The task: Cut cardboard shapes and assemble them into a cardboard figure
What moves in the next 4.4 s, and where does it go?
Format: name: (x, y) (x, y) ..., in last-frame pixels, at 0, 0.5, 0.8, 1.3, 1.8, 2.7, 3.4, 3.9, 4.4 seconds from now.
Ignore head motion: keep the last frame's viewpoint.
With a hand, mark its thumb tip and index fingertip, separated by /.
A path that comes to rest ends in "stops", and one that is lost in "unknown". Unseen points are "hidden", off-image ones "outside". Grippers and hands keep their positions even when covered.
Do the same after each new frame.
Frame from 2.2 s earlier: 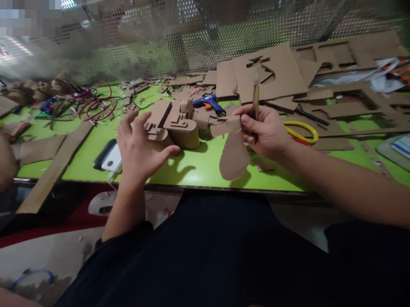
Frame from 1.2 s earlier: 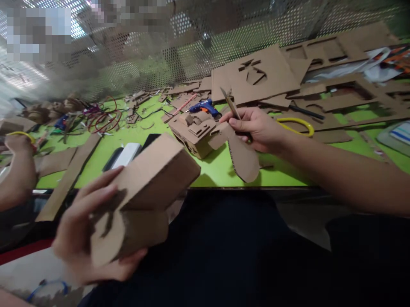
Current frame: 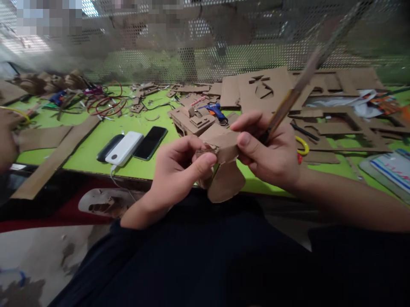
teardrop cardboard cutout with tabs: (224, 166) (219, 177) (223, 186) (223, 171) (209, 172) (188, 168) (222, 140) stops
yellow craft knife: (290, 98) (245, 121) (241, 129) (246, 120) (273, 125) (227, 117) hidden hidden hidden
left hand: (227, 161)/(208, 159) (224, 169)/(213, 172) (228, 186)/(209, 184) (220, 182)/(206, 179) (226, 177)/(215, 164) (179, 151)/(167, 144) (221, 162)/(214, 123) (220, 161)/(202, 128) (223, 154)/(200, 126)
right hand: (231, 140)/(234, 131) (217, 179)/(230, 146) (224, 192)/(230, 149) (221, 173)/(224, 140) (215, 181)/(223, 164) (222, 119)/(232, 132) (218, 155)/(207, 125) (213, 149)/(209, 131) (211, 152)/(207, 143)

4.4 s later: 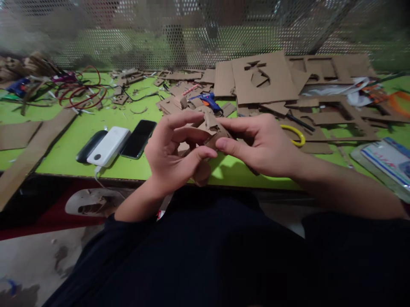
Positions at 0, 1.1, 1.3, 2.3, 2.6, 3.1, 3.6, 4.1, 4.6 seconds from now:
teardrop cardboard cutout with tabs: (219, 136) (218, 132) (218, 133) (223, 136) (228, 148) (235, 144) (276, 96) (238, 84) (235, 89)
left hand: (223, 153)/(194, 120) (207, 166)/(210, 132) (206, 144)/(210, 137) (211, 141)/(203, 133) (207, 143)/(213, 132) (211, 139)/(217, 120) (231, 143)/(226, 89) (227, 155)/(223, 131) (227, 160)/(223, 141)
right hand: (210, 150)/(204, 139) (212, 139)/(221, 143) (213, 139)/(227, 145) (212, 137)/(221, 130) (213, 130)/(219, 132) (252, 127)/(249, 135) (230, 134)/(233, 134) (223, 145)/(223, 143) (210, 159)/(228, 148)

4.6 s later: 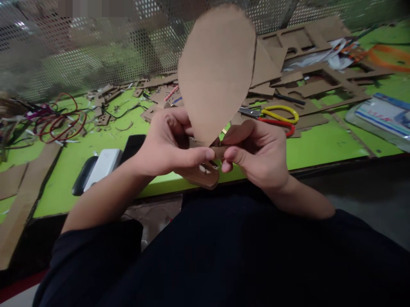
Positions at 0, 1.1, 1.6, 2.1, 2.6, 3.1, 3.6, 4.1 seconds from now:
teardrop cardboard cutout with tabs: (217, 84) (272, 88) (281, 89) (286, 99) (291, 99) (287, 86) (258, 79) (250, 74)
left hand: (228, 160)/(218, 140) (224, 141)/(213, 139) (225, 163)/(216, 148) (226, 177)/(219, 172) (226, 176)/(221, 164) (226, 170)/(222, 160) (218, 158)/(215, 147) (220, 154)/(224, 114)
right hand: (209, 164)/(225, 146) (220, 144)/(219, 133) (215, 157)/(220, 149) unknown

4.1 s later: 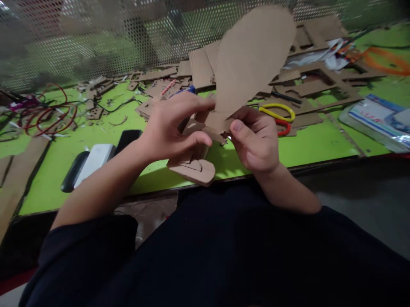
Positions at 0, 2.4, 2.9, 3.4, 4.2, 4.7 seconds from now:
teardrop cardboard cutout with tabs: (249, 68) (236, 117) (239, 125) (241, 124) (242, 123) (240, 126)
left hand: (216, 151)/(221, 110) (195, 130)/(202, 127) (198, 134)/(206, 122) (197, 134)/(207, 122) (214, 126)/(211, 119) (209, 127)/(210, 121)
right hand: (229, 124)/(223, 126) (204, 133)/(213, 111) (204, 137)/(207, 119) (204, 137)/(208, 124) (202, 136)/(206, 120) (197, 134)/(195, 124)

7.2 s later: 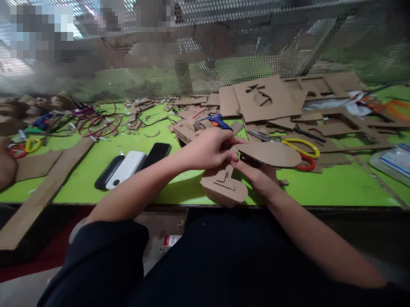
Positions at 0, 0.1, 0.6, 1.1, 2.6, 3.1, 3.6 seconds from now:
teardrop cardboard cutout with tabs: (266, 154) (266, 155) (266, 155) (261, 160) (265, 130) (266, 114) (257, 135)
scissors with yellow and red handles: (296, 153) (296, 153) (296, 153) (296, 153) (292, 152) (308, 154) (293, 157)
left hand: (233, 155)/(231, 152) (234, 155)/(232, 152) (233, 155)/(231, 150) (230, 155)/(234, 147) (243, 121)/(215, 133) (220, 109)/(207, 121) (231, 127)/(215, 127)
right hand: (228, 162)/(234, 144) (229, 162)/(235, 145) (231, 162)/(238, 143) (239, 150)/(230, 139) (293, 159)/(300, 153) (299, 176)/(311, 157) (277, 173)/(279, 157)

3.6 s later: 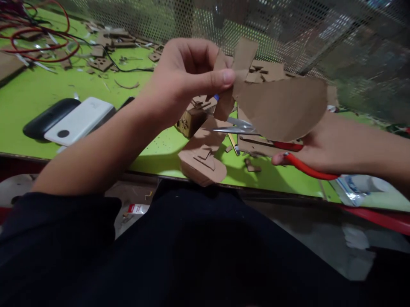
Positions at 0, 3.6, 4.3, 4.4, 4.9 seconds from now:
teardrop cardboard cutout with tabs: (272, 102) (252, 130) (278, 128) (273, 136) (258, 144)
scissors with yellow and red handles: (277, 146) (284, 142) (282, 139) (282, 139) (279, 136)
left hand: (249, 82)/(223, 82) (239, 103)/(234, 80) (241, 106)/(240, 89) (243, 119)/(240, 97) (227, 124)/(231, 113)
right hand: (263, 157)/(266, 143) (268, 143)/(285, 143) (232, 153)/(238, 107) (231, 151)/(243, 89) (223, 141)/(229, 118)

